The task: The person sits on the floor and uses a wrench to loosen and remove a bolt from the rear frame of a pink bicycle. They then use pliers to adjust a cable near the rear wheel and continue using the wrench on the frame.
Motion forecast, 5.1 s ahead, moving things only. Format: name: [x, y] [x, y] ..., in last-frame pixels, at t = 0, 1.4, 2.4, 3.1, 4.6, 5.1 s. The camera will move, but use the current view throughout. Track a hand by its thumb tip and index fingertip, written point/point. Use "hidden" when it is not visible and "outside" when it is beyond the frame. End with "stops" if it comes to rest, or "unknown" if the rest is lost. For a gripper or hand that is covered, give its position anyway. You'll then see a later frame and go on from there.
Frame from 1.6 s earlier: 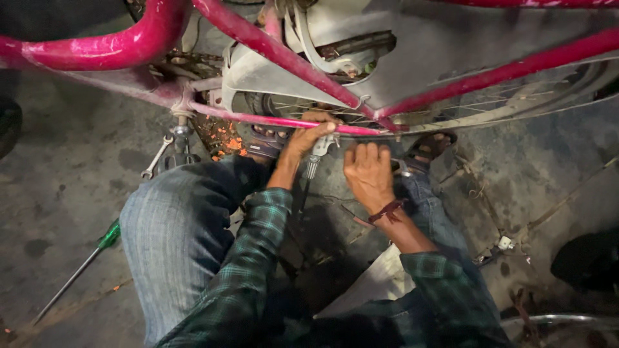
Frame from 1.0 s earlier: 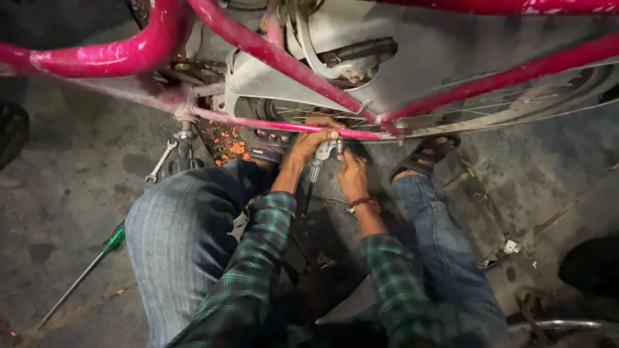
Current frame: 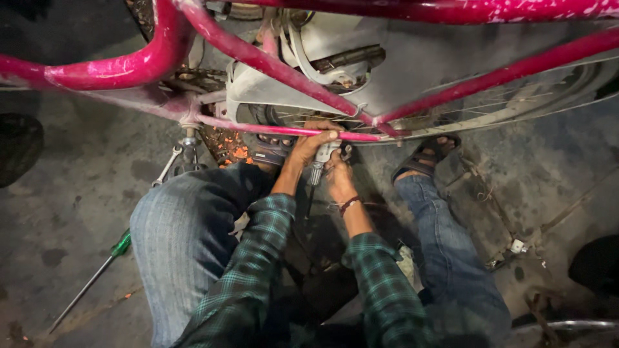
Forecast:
silver offset ring wrench: [343, 158] [343, 157] [381, 162] [351, 167] [372, 161] [381, 160]
right hand: [337, 149]/[331, 159] [332, 151]/[332, 145] [352, 162]/[351, 158] [343, 159]/[344, 161] [348, 163]/[350, 161] [351, 161]/[354, 162]

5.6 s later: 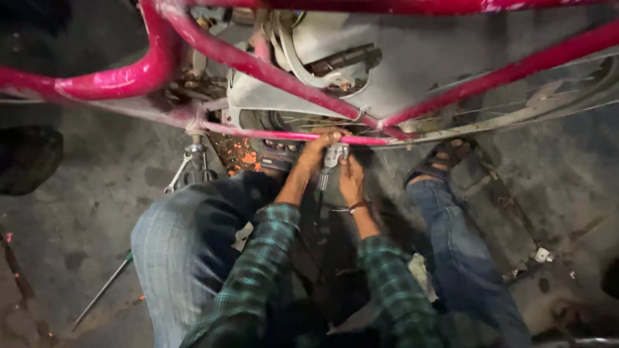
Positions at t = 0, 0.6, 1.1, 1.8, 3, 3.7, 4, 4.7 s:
silver offset ring wrench: [348, 162] [387, 159] [381, 150] [388, 157] [376, 154] [357, 161] [388, 161] [380, 152]
right hand: [344, 158]/[341, 154] [359, 159]/[362, 158] [354, 163]/[358, 157] [363, 162]/[361, 160] [347, 164]/[353, 157] [353, 159]/[353, 159] [367, 167]/[365, 162] [357, 163]/[361, 156]

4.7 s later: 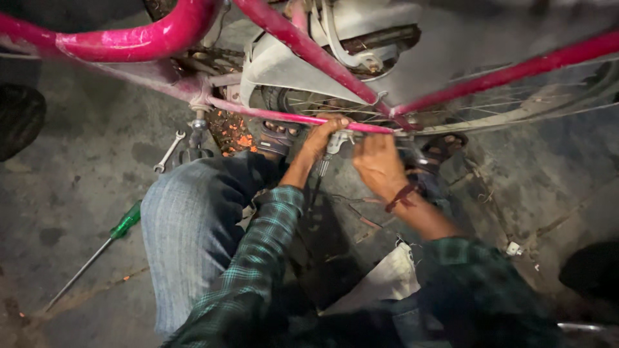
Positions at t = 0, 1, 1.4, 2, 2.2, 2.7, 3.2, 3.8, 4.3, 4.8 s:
silver offset ring wrench: [387, 147] [372, 160] [374, 156] [388, 162] [396, 153] [393, 154] [378, 162] [398, 156] [394, 155] [359, 158]
left hand: [343, 123]/[350, 124] [346, 126]/[356, 126] [345, 124]/[352, 126] [345, 125]/[353, 124] [345, 126]/[353, 125] [343, 125]/[353, 126] [342, 133]/[351, 118] [345, 136]/[350, 121] [343, 128]/[349, 123] [342, 132]/[349, 125]

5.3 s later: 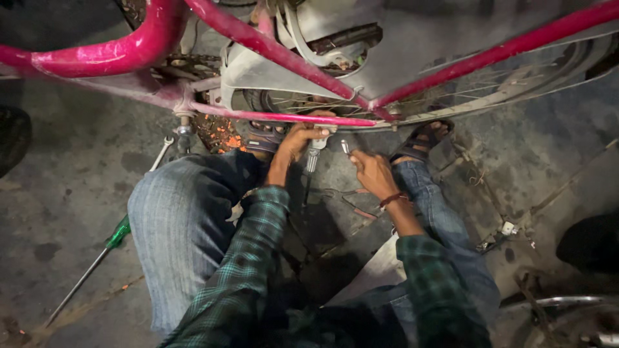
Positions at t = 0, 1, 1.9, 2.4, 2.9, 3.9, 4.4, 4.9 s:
silver offset ring wrench: [366, 160] [379, 147] [380, 140] [346, 147] [379, 144] [370, 143] [374, 144] [375, 146]
left hand: [326, 134]/[333, 117] [326, 122]/[332, 113] [324, 114]/[335, 115] stops
right hand: [354, 159]/[353, 157] [354, 147]/[351, 141] [356, 146]/[355, 141] [342, 141]/[341, 141] [356, 148]/[355, 143] [344, 151]/[347, 147] [348, 148]/[350, 141] [351, 150]/[353, 147]

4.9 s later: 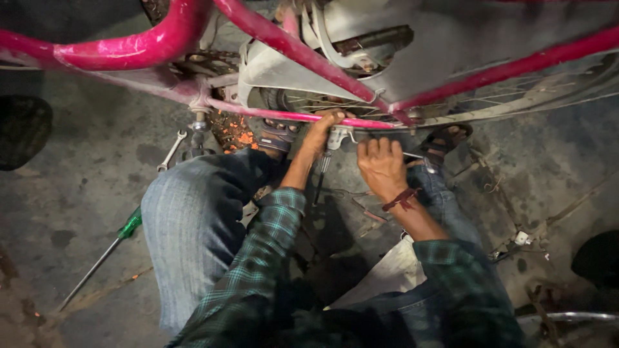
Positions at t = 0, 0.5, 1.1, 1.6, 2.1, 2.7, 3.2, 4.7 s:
silver offset ring wrench: [391, 151] [393, 152] [393, 147] [370, 153] [362, 147] [397, 148] [396, 147] [376, 150]
right hand: [366, 154]/[368, 150] [367, 156]/[367, 149] [371, 153]/[369, 148] [362, 149]/[361, 145] [357, 145]/[359, 146] [373, 151]/[373, 146] [369, 147]/[383, 145] [363, 149]/[368, 149]

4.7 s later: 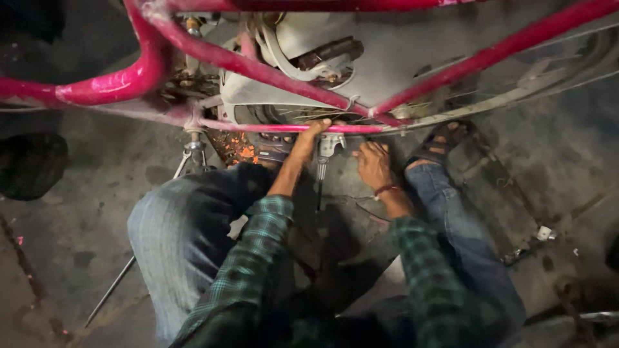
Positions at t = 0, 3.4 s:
silver offset ring wrench: [368, 156] [294, 167]
left hand: [327, 124]/[335, 129] [296, 179]/[295, 190]

